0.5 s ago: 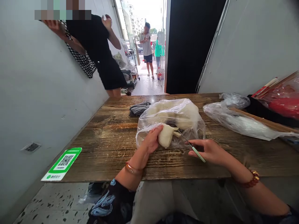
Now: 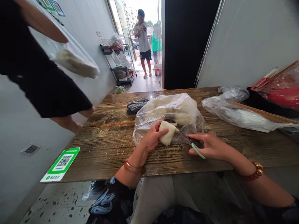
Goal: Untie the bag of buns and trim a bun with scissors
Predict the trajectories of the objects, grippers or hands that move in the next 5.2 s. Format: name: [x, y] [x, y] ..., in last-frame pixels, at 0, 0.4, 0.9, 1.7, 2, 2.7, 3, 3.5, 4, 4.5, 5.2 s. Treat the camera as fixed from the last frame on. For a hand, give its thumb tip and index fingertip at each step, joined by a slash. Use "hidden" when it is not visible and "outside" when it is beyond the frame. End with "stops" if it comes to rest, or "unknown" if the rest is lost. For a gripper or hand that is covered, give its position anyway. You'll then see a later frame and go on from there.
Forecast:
scissors with pale green handles: [192, 143] [190, 144] [191, 143] [192, 142] [189, 142] [192, 142] [190, 142] [187, 141] [189, 140] [185, 140] [185, 139]
left hand: [169, 130]/[168, 125] [170, 132]/[169, 125] [171, 133]/[170, 124] [170, 132]/[172, 127] [172, 134]/[174, 128] stops

